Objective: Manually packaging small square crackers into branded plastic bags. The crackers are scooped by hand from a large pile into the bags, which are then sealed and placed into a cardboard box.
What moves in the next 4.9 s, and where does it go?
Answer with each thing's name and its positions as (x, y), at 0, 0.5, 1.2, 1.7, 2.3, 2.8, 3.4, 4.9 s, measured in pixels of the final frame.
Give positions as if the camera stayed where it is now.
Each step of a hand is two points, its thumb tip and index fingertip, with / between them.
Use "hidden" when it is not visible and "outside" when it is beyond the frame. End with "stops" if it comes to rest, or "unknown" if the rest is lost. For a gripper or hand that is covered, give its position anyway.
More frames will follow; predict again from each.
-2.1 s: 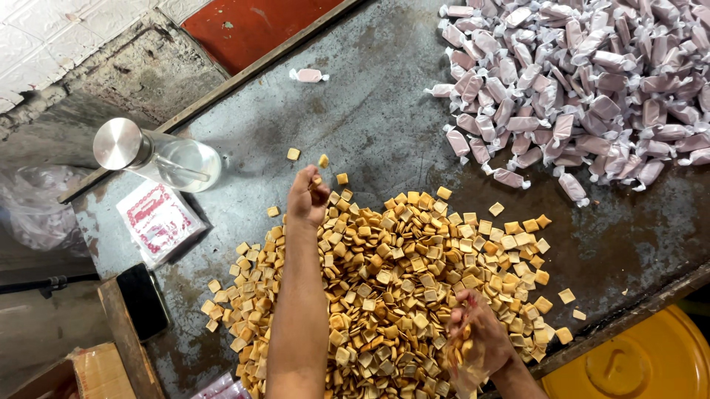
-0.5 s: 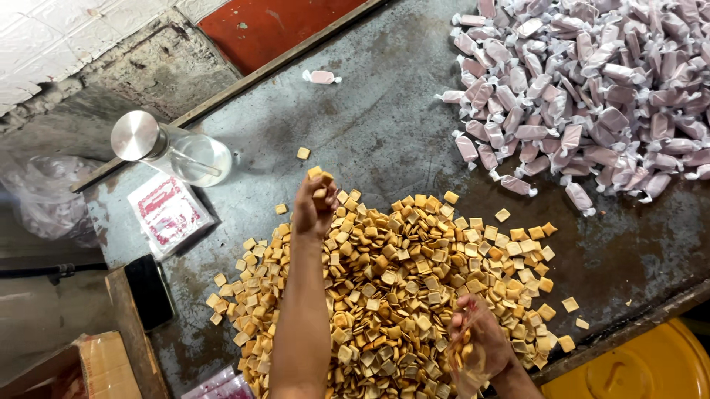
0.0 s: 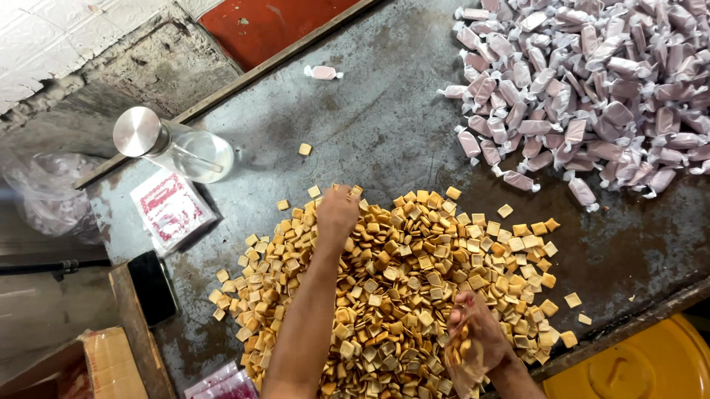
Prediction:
clear plastic cracker bag with red print: (465, 355) (471, 357) (445, 327) (459, 371) (438, 370) (445, 345) (458, 340) (459, 333)
handful of square crackers: (348, 196) (337, 206) (369, 298) hidden hidden hidden hidden hidden
left hand: (358, 194)/(353, 195) (339, 191)/(340, 196) (384, 291)/(389, 281) (460, 397)/(470, 357) (416, 382)/(424, 355) (299, 220)/(297, 213) (312, 207)/(312, 207) (296, 196)/(298, 197)
right hand: (476, 312)/(459, 301) (481, 314)/(463, 305) (470, 309)/(454, 288) (473, 349)/(436, 310) (444, 344)/(424, 322) (471, 332)/(439, 317) (469, 333)/(451, 306) (470, 323)/(457, 301)

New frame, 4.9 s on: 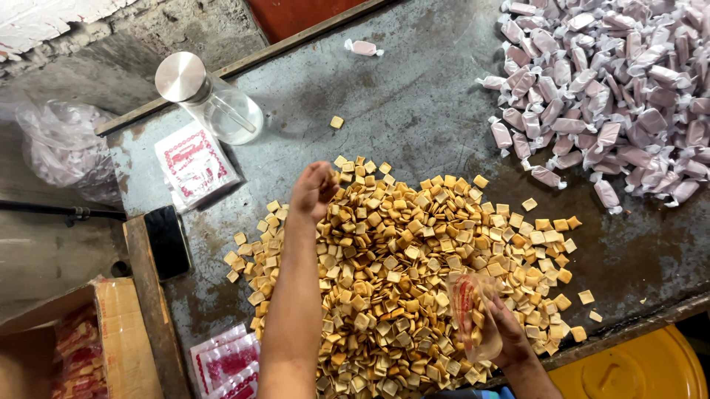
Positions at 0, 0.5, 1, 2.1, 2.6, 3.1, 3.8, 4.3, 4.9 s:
clear plastic cracker bag with red print: (474, 317) (481, 316) (477, 314) (474, 312) (434, 295) (442, 300) (502, 325) (493, 320) (490, 323)
handful of square crackers: (332, 181) (343, 176) hidden (331, 181) (354, 249) hidden hidden hidden hidden
left hand: (327, 167)/(328, 169) (349, 175)/(346, 173) (314, 177)/(313, 174) (335, 181)/(333, 181) (354, 244)/(356, 238) (410, 319)/(419, 296) (419, 187)/(423, 189) (419, 178)/(422, 177) (419, 172)/(427, 173)
right hand: (488, 308)/(473, 287) (495, 310)/(479, 287) (492, 307)/(477, 286) (490, 306)/(470, 282) (463, 303)/(461, 282) (492, 298)/(456, 293) (513, 321)/(483, 297) (516, 313)/(480, 299) (515, 314)/(478, 305)

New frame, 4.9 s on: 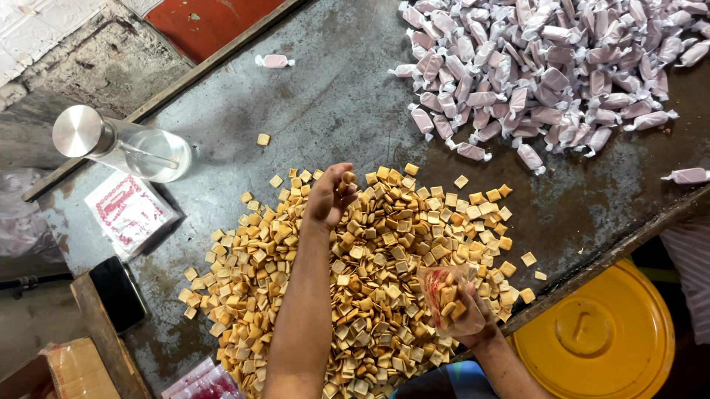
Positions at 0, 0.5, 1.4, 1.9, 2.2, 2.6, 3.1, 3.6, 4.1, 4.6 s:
clear plastic cracker bag with red print: (449, 299) (454, 302) (467, 303) (455, 301) (458, 303) (443, 295) (417, 329) (390, 358) (408, 337) (405, 329)
handful of square crackers: (345, 183) (363, 174) (388, 169) (369, 200) (368, 204) (366, 212) hidden hidden hidden hidden
left hand: (343, 170)/(353, 169) (372, 176)/(371, 174) (394, 168)/(394, 169) (369, 188)/(379, 185) (397, 185)/(396, 194) (378, 214)/(376, 203) (417, 339)/(414, 314) (382, 386)/(371, 347) (228, 316)/(221, 309) (228, 301)/(230, 290)
right hand: (470, 286)/(437, 283) (475, 289)/(442, 281) (439, 323)/(463, 299) (445, 309)/(442, 298) (475, 288)/(437, 290) (462, 287)/(430, 271) (427, 304)/(407, 306) (400, 336)/(385, 322) (413, 321)/(384, 328) (418, 312)/(388, 335)

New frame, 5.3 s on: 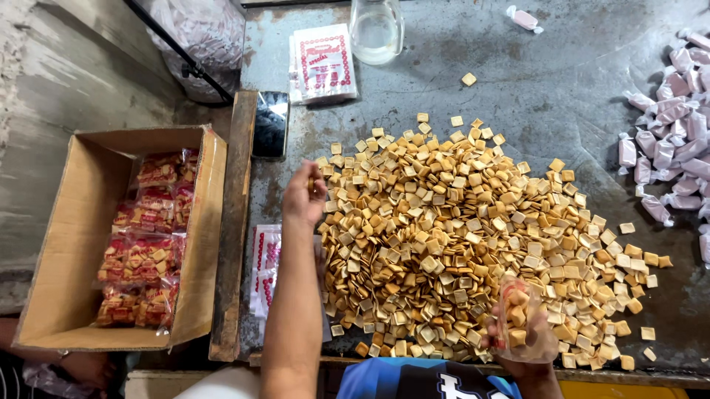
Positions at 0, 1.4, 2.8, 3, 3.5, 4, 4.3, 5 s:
clear plastic cracker bag with red print: (522, 320) (508, 317) (510, 325) (497, 326) (521, 341) (544, 347) (520, 331) (544, 340)
handful of square crackers: (313, 184) hidden (310, 242) (325, 240) (338, 236) (344, 228) (364, 250) hidden
left hand: (307, 165)/(316, 168) (332, 222)/(328, 211) (317, 226)/(316, 222) (327, 224)/(332, 216) (345, 234)/(345, 232) (353, 224)/(352, 219) (373, 231)/(371, 224) (573, 348)/(586, 328)
right hand: (539, 320)/(501, 300) (532, 310)/(488, 310) (533, 318)/(491, 299) (525, 322)/(484, 293) (555, 344)/(515, 307) (580, 352)/(530, 311) (558, 331)/(517, 304) (542, 321)/(525, 300)

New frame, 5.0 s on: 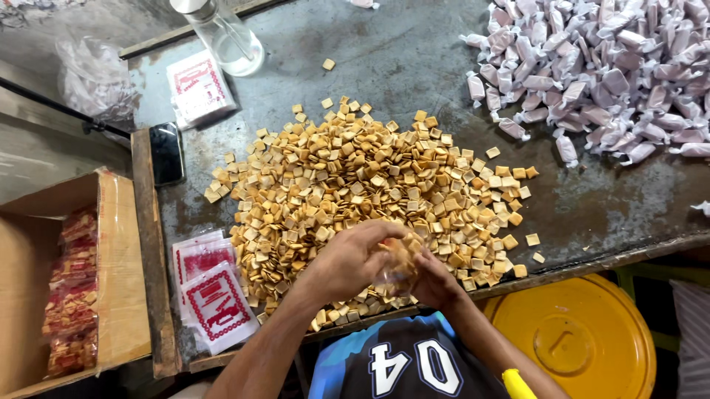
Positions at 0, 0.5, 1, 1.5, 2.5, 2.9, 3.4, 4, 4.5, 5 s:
clear plastic cracker bag with red print: (399, 264) (413, 264) (437, 276) (442, 286) (481, 270) (484, 266) (482, 271) (481, 275) (459, 241) (477, 234)
handful of square crackers: hidden hidden hidden (360, 158) (361, 165) (357, 172) (351, 180) (373, 165) hidden hidden
left hand: (389, 258)/(406, 239) (406, 281)/(414, 240) (353, 169)/(356, 173) (363, 158)/(363, 157) (372, 165)/(370, 163) (373, 177)/(368, 179) (357, 160)/(359, 156) (374, 157)/(378, 158) (440, 207)/(449, 203) (455, 223)/(479, 201)
right hand: (415, 252)/(400, 239) (426, 264)/(399, 240) (449, 267)/(416, 244) (456, 279)/(431, 255) (498, 263)/(466, 243) (502, 256)/(467, 238) (500, 261)/(468, 240) (500, 272)/(468, 260) (484, 233)/(461, 218) (506, 224)/(476, 216)

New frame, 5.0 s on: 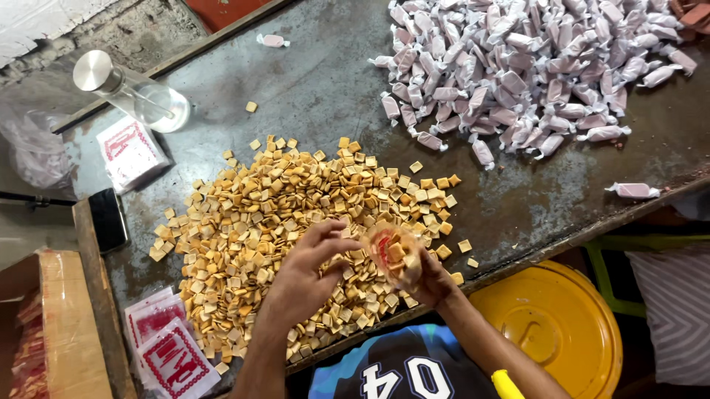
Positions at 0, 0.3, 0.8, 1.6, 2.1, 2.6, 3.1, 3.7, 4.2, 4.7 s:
clear plastic cracker bag with red print: (395, 256) (383, 316) (320, 270) (266, 287) (288, 278) (307, 263) (313, 258) (300, 261) (297, 279) (303, 288)
left hand: (344, 262)/(360, 238) (381, 313)/(392, 264) (312, 254)/(319, 267) (228, 307)/(239, 275) (257, 318)/(256, 277) (284, 306)/(278, 274) (304, 255)/(306, 259) (278, 255)/(282, 266) (278, 274)/(283, 286) (282, 286)/(283, 296)
right hand: (418, 242)/(393, 238) (386, 260)/(358, 273) (342, 289)/(315, 247) (283, 313)/(282, 292) (284, 321)/(275, 301) (317, 298)/(311, 265) (319, 259)/(318, 264) (318, 235)/(319, 248) (323, 264)/(324, 262) (330, 290)/(326, 277)

